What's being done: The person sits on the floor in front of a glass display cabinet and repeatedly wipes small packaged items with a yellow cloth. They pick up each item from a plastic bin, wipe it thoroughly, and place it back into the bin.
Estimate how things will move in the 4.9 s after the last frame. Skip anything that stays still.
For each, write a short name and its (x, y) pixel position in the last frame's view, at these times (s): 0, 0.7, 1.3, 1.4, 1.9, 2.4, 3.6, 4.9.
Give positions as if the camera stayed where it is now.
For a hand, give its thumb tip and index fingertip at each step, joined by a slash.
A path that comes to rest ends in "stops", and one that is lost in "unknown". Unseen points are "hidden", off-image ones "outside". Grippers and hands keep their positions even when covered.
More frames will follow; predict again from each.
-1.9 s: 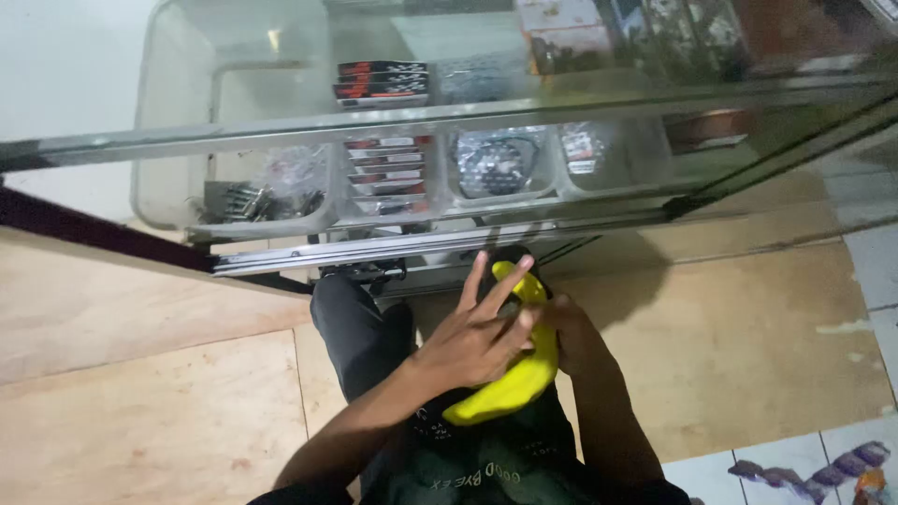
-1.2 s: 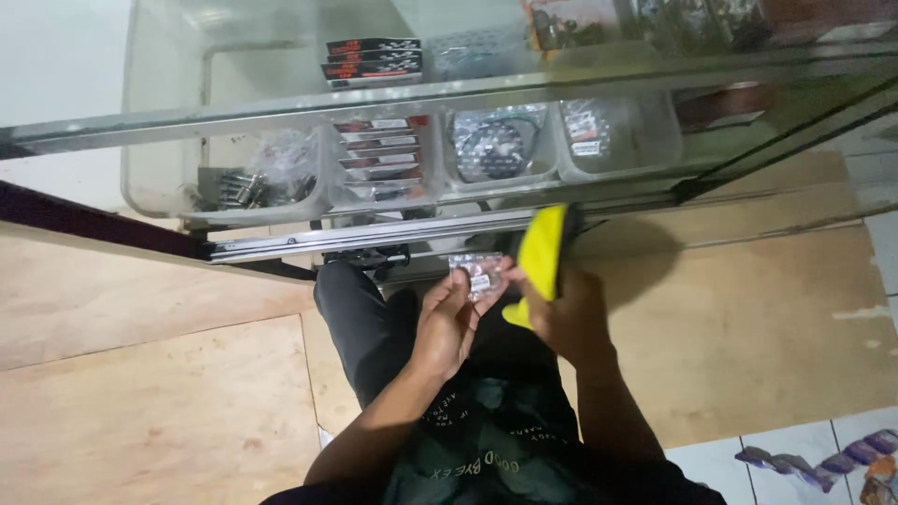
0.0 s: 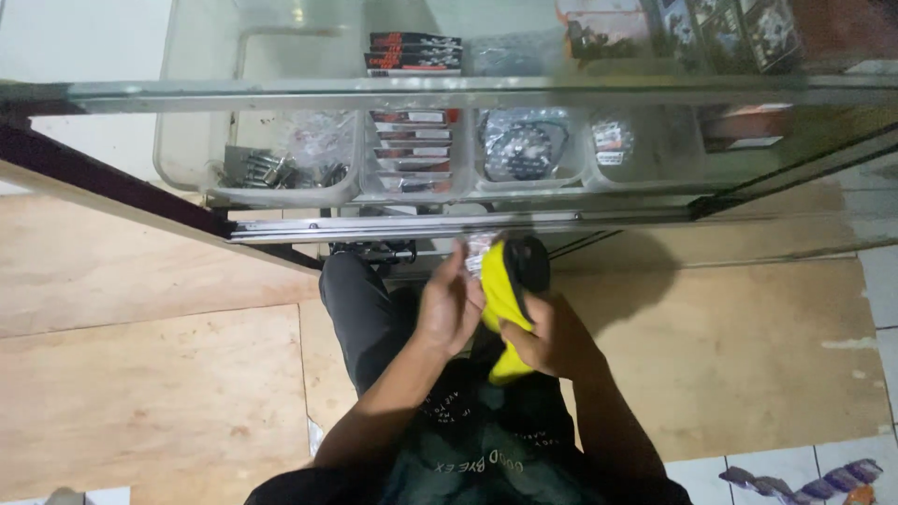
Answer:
yellow cloth with black backing: (505, 302) (568, 284) (557, 289) (560, 287) (581, 291) (579, 294) (513, 326) (484, 301)
small clear plastic packet with white label: (477, 255) (529, 282) (626, 164) hidden hidden hidden (611, 134) (611, 134)
left hand: (453, 245)/(493, 246) (522, 286)/(532, 277) (593, 190)/(621, 165) (613, 168)/(632, 148) (591, 148)/(601, 145) (610, 126)/(624, 134) (289, 152)/(308, 97) (425, 251)/(455, 228)
right hand: (494, 329)/(516, 336) (535, 296)/(551, 290) (528, 294)/(527, 290) (531, 299)/(532, 297) (553, 302)/(562, 313) (554, 303)/(570, 324) (498, 347)/(499, 337) (468, 332)/(475, 326)

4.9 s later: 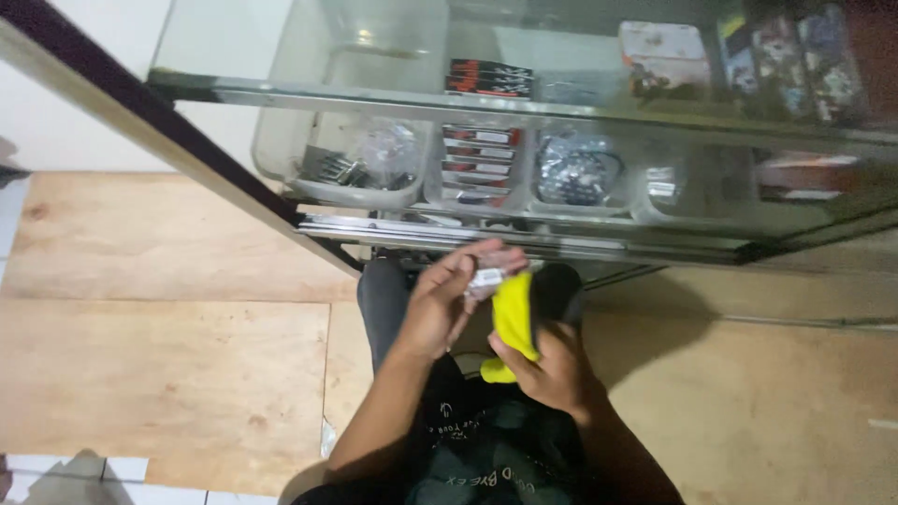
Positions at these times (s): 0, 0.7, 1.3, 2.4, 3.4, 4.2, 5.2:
yellow cloth with black backing: (516, 317) (524, 284) (545, 286) (532, 285) (530, 308) (595, 302) (582, 291)
small clear plastic packet with white label: (487, 276) (504, 279) (515, 280) (512, 280) (515, 278) (518, 277) (535, 307)
left hand: (470, 260)/(500, 243) (499, 251)/(535, 258) (477, 273)/(509, 280) (495, 264)/(523, 264) (492, 254)/(535, 259) (484, 267)/(531, 263) (513, 282)/(540, 282)
right hand: (497, 345)/(505, 341) (536, 310)/(518, 285) (542, 310)/(543, 310) (524, 316)/(525, 309) (526, 336)/(532, 337) (578, 311)/(572, 332) (543, 301)/(567, 299)

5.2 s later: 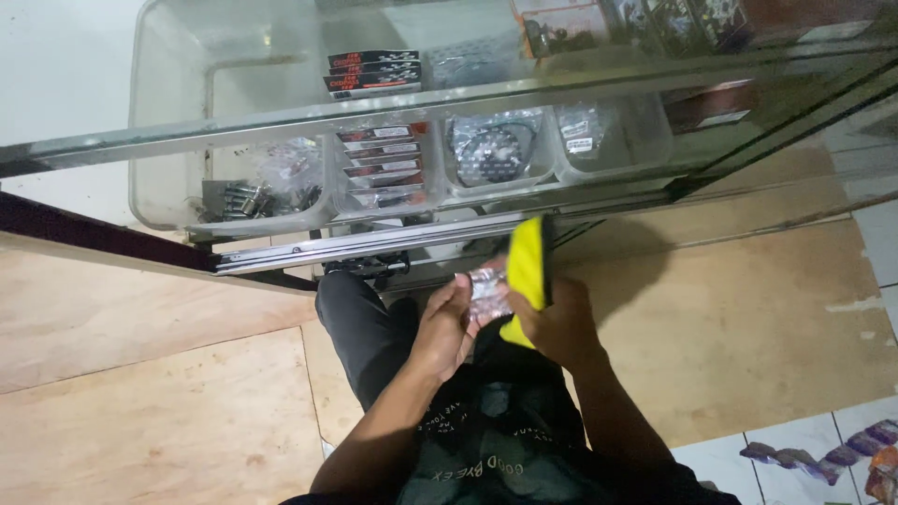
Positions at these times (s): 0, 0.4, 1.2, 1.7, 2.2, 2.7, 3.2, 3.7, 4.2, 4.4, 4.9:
yellow cloth with black backing: (528, 268) (480, 295) (488, 283) (478, 312) (470, 303) (474, 316) (532, 305) (528, 308) (546, 283) (540, 281) (489, 286)
small clear plastic packet with white label: (488, 292) (498, 277) (486, 271) (478, 267) (473, 263) (474, 271) (508, 301) (488, 289) (493, 282) (486, 276) (467, 258)
left hand: (461, 273)/(489, 266) (447, 255)/(501, 257) (457, 264)/(487, 262) (436, 253)/(483, 242) (421, 241)/(481, 231) (421, 241)/(479, 234) (499, 296)/(494, 251) (475, 308)/(511, 286) (520, 351)/(426, 232) (465, 284)/(483, 263) (446, 258)/(484, 251)
right hand: (492, 287)/(515, 278) (487, 333)/(476, 322) (487, 322)/(485, 289) (483, 356)/(476, 335) (485, 345)/(467, 313) (484, 352)/(465, 330) (535, 281)/(529, 274) (513, 297)/(523, 282) (523, 287)/(541, 273) (513, 286)/(530, 271) (495, 323)/(488, 304)

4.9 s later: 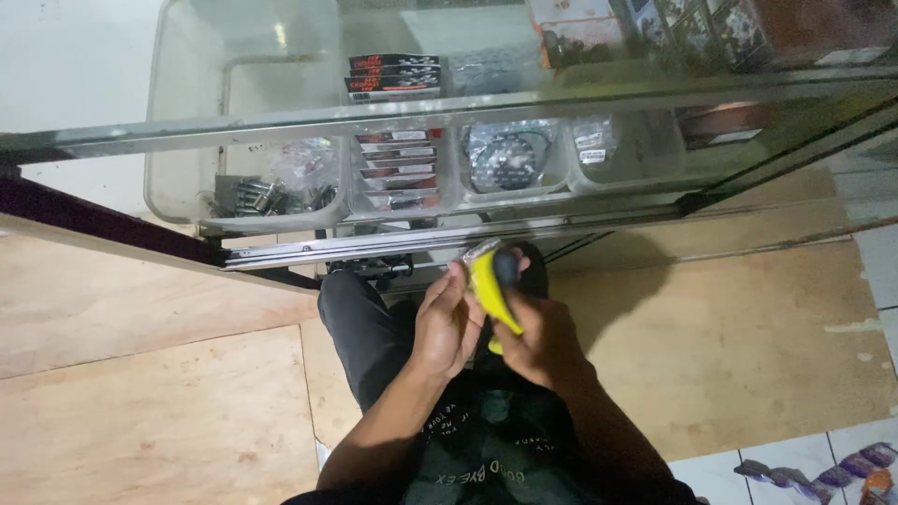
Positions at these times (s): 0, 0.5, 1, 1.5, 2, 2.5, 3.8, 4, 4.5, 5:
yellow cloth with black backing: (495, 288) (492, 286) (482, 285) (484, 283) (496, 292) (534, 307) (486, 283) (493, 282) (489, 292) (533, 336)
small clear plastic packet with white label: (477, 258) (470, 263) (464, 261) (459, 260) (454, 252) (499, 279) (497, 270) (471, 263) (478, 255) (502, 284)
left hand: (455, 257)/(494, 252) (435, 255)/(490, 243) (429, 260)/(490, 252) (410, 247)/(474, 235) (456, 275)/(452, 246) (484, 291)/(487, 244) (435, 244)/(490, 235) (432, 243)/(487, 234) (466, 250)/(483, 233) (531, 316)/(538, 316)
right hand: (500, 325)/(494, 306) (498, 322)/(486, 290) (483, 322)/(470, 301) (495, 329)/(479, 285) (502, 330)/(500, 306) (515, 290)/(532, 283) (484, 320)/(487, 313) (494, 314)/(491, 307) (490, 321)/(486, 284) (532, 290)/(538, 281)

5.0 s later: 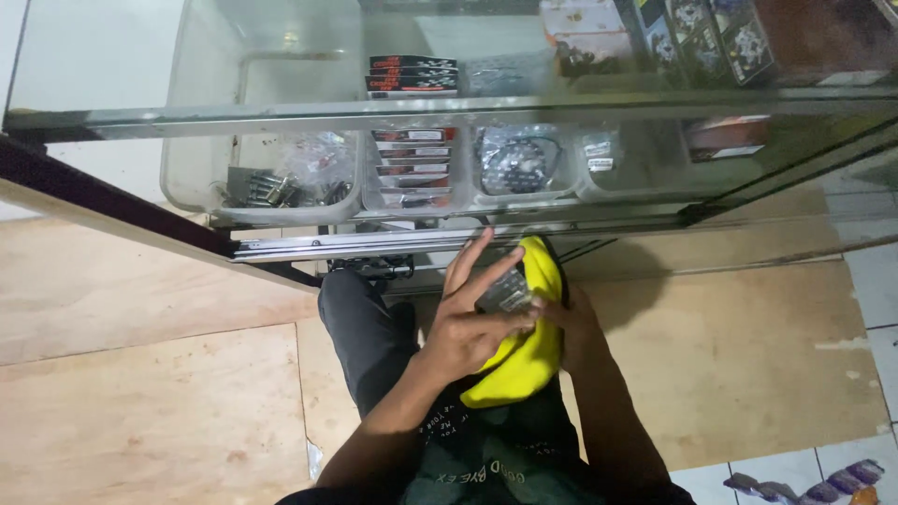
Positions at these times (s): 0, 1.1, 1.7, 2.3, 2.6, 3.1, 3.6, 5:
yellow cloth with black backing: (533, 344) (509, 290) (500, 282) (531, 317) (530, 323) (553, 293) (511, 285) (536, 324)
small clear plastic packet with white label: (507, 290) (484, 273) (476, 272) (490, 285) (508, 290) (515, 293) (485, 270) (507, 289)
left hand: (538, 321)/(545, 321) (460, 260)/(496, 258) (444, 255)/(499, 248) (493, 286)/(495, 283) (518, 298)/(521, 320) (482, 307)/(486, 235) (463, 259)/(495, 246) (506, 286)/(508, 287)
right hand: (534, 298)/(540, 290) (505, 314)/(497, 287) (496, 318)/(493, 279) (528, 286)/(525, 303) (514, 295)/(527, 288) (523, 290)/(551, 275) (494, 314)/(507, 293) (537, 284)/(531, 293)

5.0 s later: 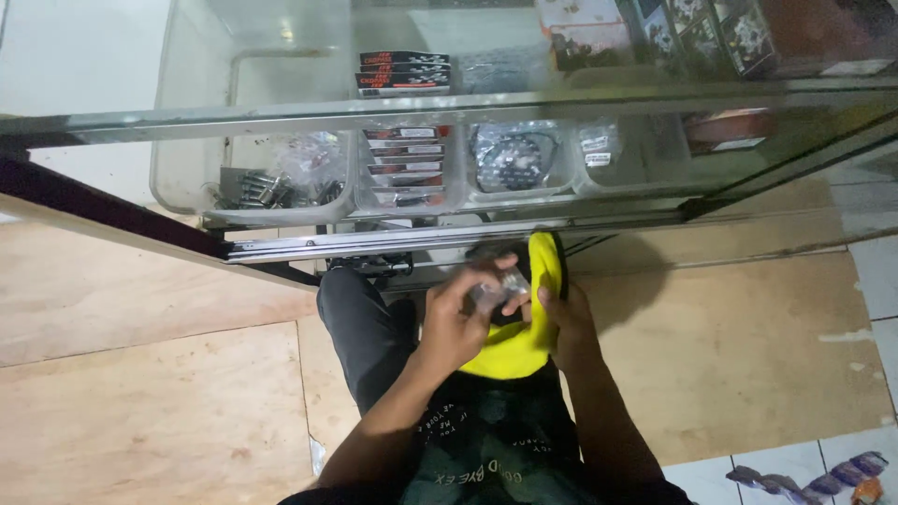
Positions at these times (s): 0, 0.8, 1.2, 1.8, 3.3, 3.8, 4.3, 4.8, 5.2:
yellow cloth with black backing: (532, 323) (529, 280) (488, 287) (528, 312) (508, 275) (537, 305) (488, 335) (549, 283) (514, 285)
small clear plastic packet with white label: (501, 289) (492, 272) (471, 263) (468, 275) (480, 269) (489, 278) (470, 269) (487, 273) (473, 269)
left hand: (500, 285)/(502, 287) (463, 254)/(497, 246) (448, 251)/(495, 245) (487, 267)/(483, 265) (458, 259)/(490, 250) (495, 270)/(494, 261) (482, 266)/(481, 261) (493, 276)/(484, 261) (484, 269)/(485, 266)
right hand: (533, 282)/(527, 291) (498, 308)/(519, 302) (487, 311)/(481, 280) (533, 278)/(521, 305) (505, 310)/(501, 275) (528, 294)/(535, 296) (483, 363)/(491, 362) (514, 289)/(525, 280) (486, 322)/(500, 314)

